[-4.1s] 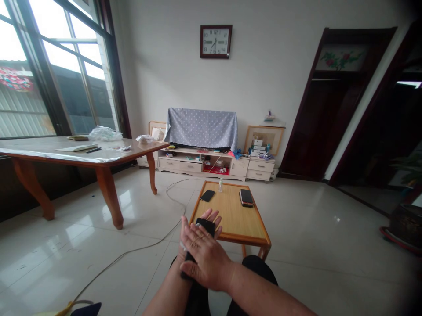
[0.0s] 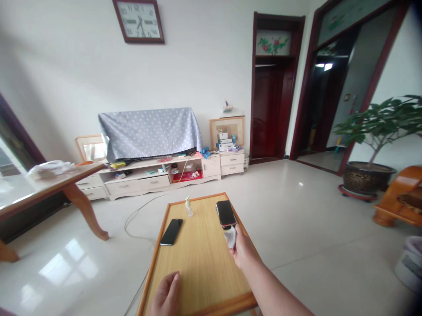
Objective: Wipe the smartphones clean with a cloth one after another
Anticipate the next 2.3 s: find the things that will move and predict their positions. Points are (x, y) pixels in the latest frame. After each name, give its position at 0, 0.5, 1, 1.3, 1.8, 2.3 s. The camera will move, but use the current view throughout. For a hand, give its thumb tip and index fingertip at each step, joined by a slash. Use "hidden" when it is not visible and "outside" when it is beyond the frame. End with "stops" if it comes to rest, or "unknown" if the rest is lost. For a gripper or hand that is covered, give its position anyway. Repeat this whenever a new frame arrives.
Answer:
black smartphone: (171, 232) (173, 231) (174, 225) (175, 229) (183, 271) outside
small white cloth: (230, 237) (206, 264) (202, 261) (200, 257) (190, 315) outside
right hand: (235, 225)/(230, 233) (207, 248)/(206, 256) (203, 245)/(201, 254) (201, 245)/(203, 254) (185, 300)/(185, 297) outside

